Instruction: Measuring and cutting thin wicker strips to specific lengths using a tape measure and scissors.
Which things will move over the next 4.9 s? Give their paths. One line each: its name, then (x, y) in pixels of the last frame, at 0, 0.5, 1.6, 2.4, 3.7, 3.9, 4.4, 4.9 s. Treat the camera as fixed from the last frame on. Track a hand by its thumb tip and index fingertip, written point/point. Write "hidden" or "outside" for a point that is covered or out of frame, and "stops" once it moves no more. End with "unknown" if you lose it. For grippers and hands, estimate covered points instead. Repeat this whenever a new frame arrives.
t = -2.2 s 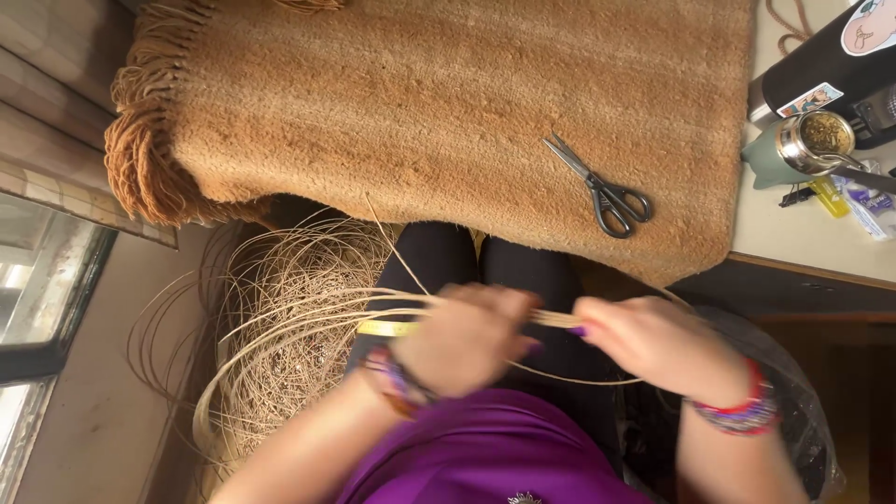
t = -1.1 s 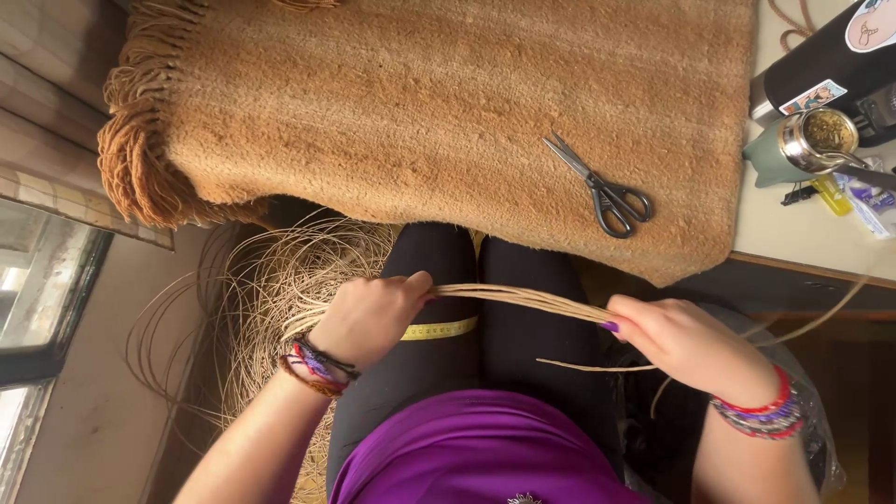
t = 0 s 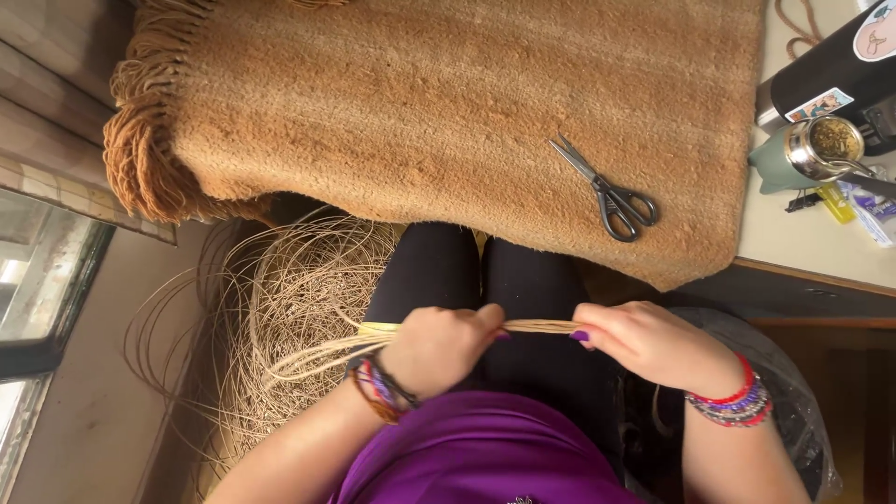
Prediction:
black-handled scissors: (606, 190) (606, 190) (559, 315) (599, 244) (610, 169) stops
yellow tape measure: (379, 328) (379, 328) (379, 328) (379, 328) (398, 338) (405, 331) (448, 358) (456, 354)
bundle of wicker strips: (532, 326) (549, 308) (521, 303) (527, 286) hidden hidden hidden hidden
long thin wicker strip: hidden hidden hidden hidden (429, 334) (432, 317) (472, 349) (477, 355)
left hand: (498, 332)/(489, 330) (535, 319)/(532, 319) (509, 308)/(501, 329) (517, 300)/(511, 321) (424, 338)/(420, 334) (382, 330)/(378, 349) (441, 354)/(446, 348) (453, 355)/(453, 344)
right hand: (591, 334)/(561, 322) (571, 299)/(555, 294) (553, 370)/(538, 335) (585, 274)/(598, 251) (445, 335)/(440, 342) (497, 320)/(489, 328) (506, 352)/(510, 368) (511, 356)/(512, 366)

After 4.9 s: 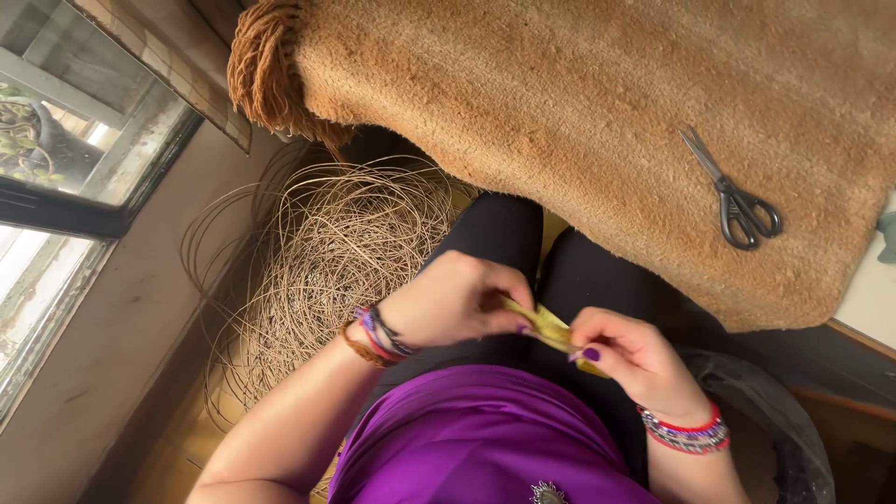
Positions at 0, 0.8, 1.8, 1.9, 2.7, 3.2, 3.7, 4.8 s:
yellow tape measure: (550, 328) (554, 304) (574, 321) (591, 332) (584, 358) (572, 337) (599, 363) (614, 349)
long thin wicker strip: (549, 336) (554, 300) (571, 347) (577, 351) (575, 353) (563, 332) (586, 367) (602, 344)
left hand: (528, 329)/(530, 319) (540, 297)/(535, 293) (562, 336)/(562, 292) (577, 347)/(572, 346) (540, 332)/(541, 310) (487, 298)/(478, 302) (577, 338)/(572, 317) (515, 310)/(515, 314)
right hand: (584, 348)/(578, 357) (574, 332)/(572, 339) (598, 364)/(584, 369) (594, 358)/(581, 369) (628, 383)/(618, 385) (659, 378)/(649, 380) (645, 389)/(634, 394) (709, 397)/(688, 393)

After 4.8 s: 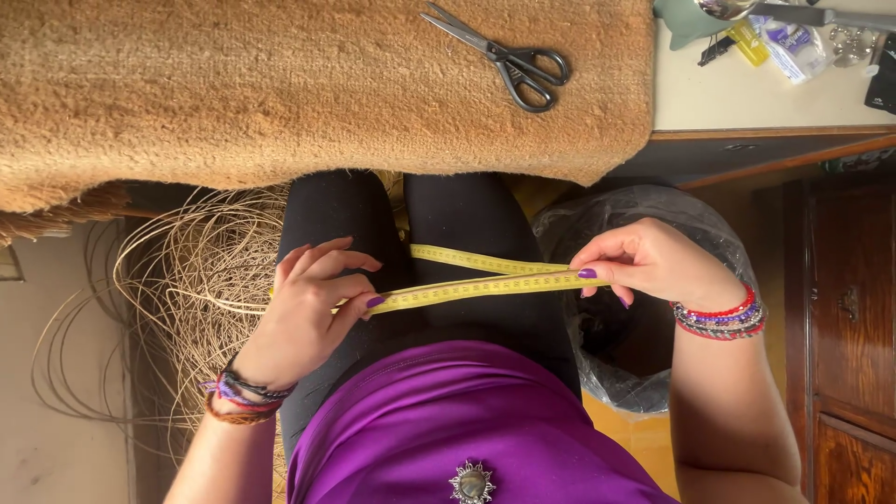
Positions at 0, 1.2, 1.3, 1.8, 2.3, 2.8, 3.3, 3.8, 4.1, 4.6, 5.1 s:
yellow tape measure: (473, 288) (338, 268) (335, 268) (352, 284) (385, 286) (269, 322) stops
long thin wicker strip: (473, 280) (384, 241) (380, 237) (387, 256) (439, 269) (475, 282) (441, 263) (428, 265) (389, 228) (332, 227) (436, 238)
left hand: (373, 300)/(377, 302) (245, 303)/(234, 328) (242, 305)/(235, 331) (263, 309)/(251, 336) (349, 316)/(349, 320) (470, 283)/(473, 300) (442, 282)/(438, 272) (431, 266)/(434, 245) (342, 211)/(337, 193) (39, 198)/(54, 185) (379, 265)/(396, 248)
right hand: (589, 270)/(572, 276) (472, 218)/(456, 211) (460, 212)/(447, 205) (464, 230)/(458, 227) (532, 264)/(523, 266) (484, 279)/(478, 281) (451, 261)/(448, 263) (430, 264)/(425, 272) (441, 258)/(424, 253) (527, 236)/(513, 242) (502, 235)/(486, 243)

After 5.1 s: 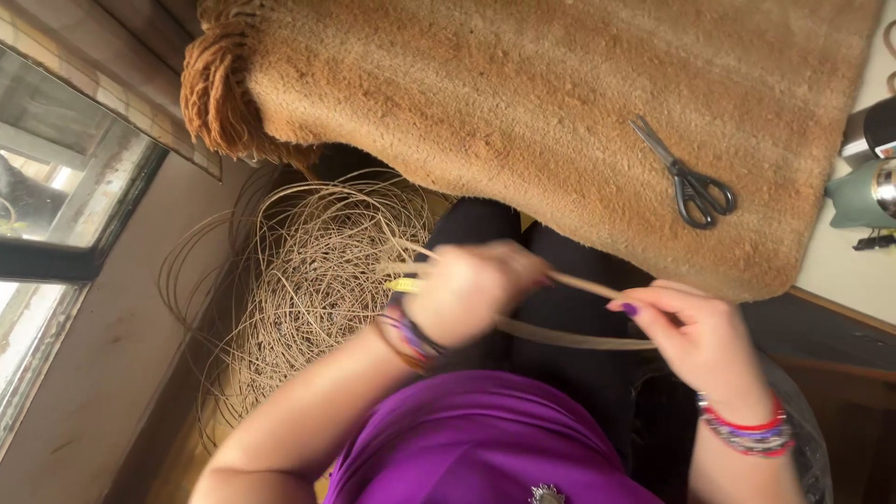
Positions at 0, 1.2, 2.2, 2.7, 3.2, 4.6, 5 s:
yellow tape measure: (406, 286) (406, 286) (406, 286) (406, 286) (471, 294) (567, 314) (594, 329)
long thin wicker strip: (577, 283) (553, 300) (489, 273) (465, 251) (450, 256) (516, 248) (518, 256)
left hand: (524, 282)/(542, 275) (550, 306)/(538, 298) (458, 275)/(463, 270) (428, 265)/(427, 245) (497, 319)/(488, 314) (501, 309)/(497, 308) (547, 336)/(544, 325)
right hand: (633, 305)/(613, 306) (560, 304)/(549, 306) (523, 274)/(510, 282) (511, 265)/(502, 269) (502, 282)/(496, 294) (591, 307)/(582, 316) (580, 312)/(571, 323)

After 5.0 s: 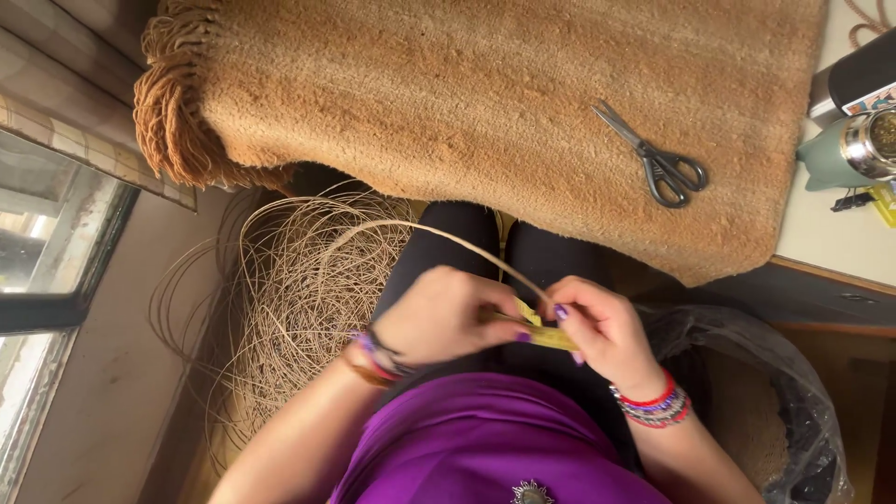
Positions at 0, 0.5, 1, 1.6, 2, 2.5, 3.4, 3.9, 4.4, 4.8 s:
yellow tape measure: (546, 335) (540, 287) (535, 303) (537, 310) (526, 303) (503, 291) (554, 299) stops
long thin wicker strip: (490, 258) (512, 229) (493, 257) (498, 269) (507, 272) (501, 281) (549, 293) stops
left hand: (523, 337)/(520, 325) (429, 280)/(443, 276) (540, 307)/(534, 298) (553, 312)/(547, 306) (503, 266)/(501, 272) (417, 223)/(417, 232) (485, 274)/(485, 272) (465, 272)/(461, 277) (463, 267)/(461, 272) (457, 258)/(457, 265)
right hand: (557, 307)/(550, 318) (586, 293)/(582, 305) (559, 310)/(550, 323) (552, 304)/(548, 318) (553, 306)/(546, 293) (589, 333)/(580, 340) (630, 321)/(616, 322) (634, 337)/(625, 337) (639, 341)/(630, 343) (644, 340)/(635, 341)

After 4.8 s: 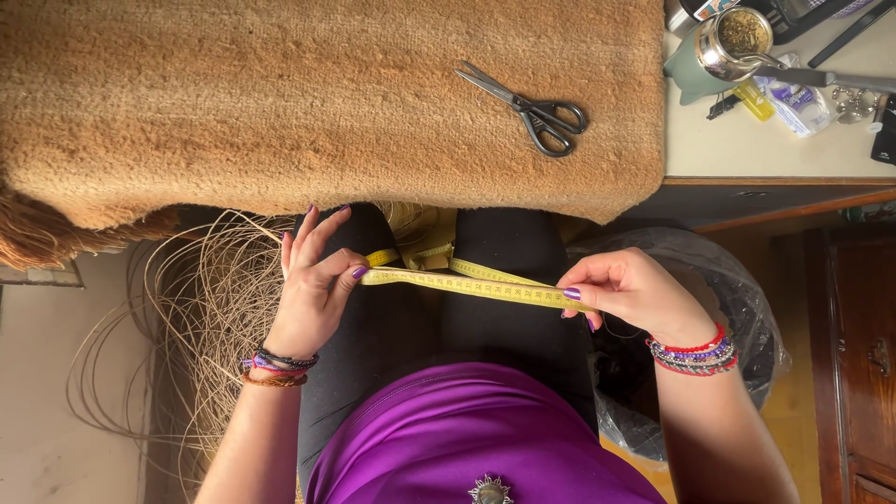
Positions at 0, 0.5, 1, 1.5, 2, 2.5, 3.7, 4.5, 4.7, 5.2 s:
black-handled scissors: (528, 109) (528, 109) (528, 109) (528, 109) (525, 113) (507, 277) (454, 250) (457, 156) stops
yellow tape measure: (469, 286) (472, 281) (452, 304) (441, 316) stops
long thin wicker strip: (469, 277) (469, 285) (451, 297) (439, 283) (458, 216) (427, 217) (410, 272) (403, 246) (414, 246) (415, 260)
shorter thin wicker strip: hidden hidden hidden hidden hidden hidden hidden (469, 228) (447, 245) (435, 262)
left hand: (364, 267)/(368, 273) (433, 295)/(447, 252) (447, 298)/(441, 297) (416, 295)/(421, 291) (428, 232)/(437, 229) (408, 237)/(416, 240) (408, 289)/(415, 320) (423, 255)/(430, 241) (437, 253)/(439, 239) (354, 235)/(371, 227)
right hand: (568, 296)/(560, 299) (512, 296)/(506, 297) (461, 301)/(455, 303) (463, 279)/(445, 273) (560, 146)/(556, 105) (530, 305)/(508, 287) (464, 295)/(464, 278) (473, 251)/(453, 253) (461, 268)/(441, 273) (494, 277)/(479, 280)

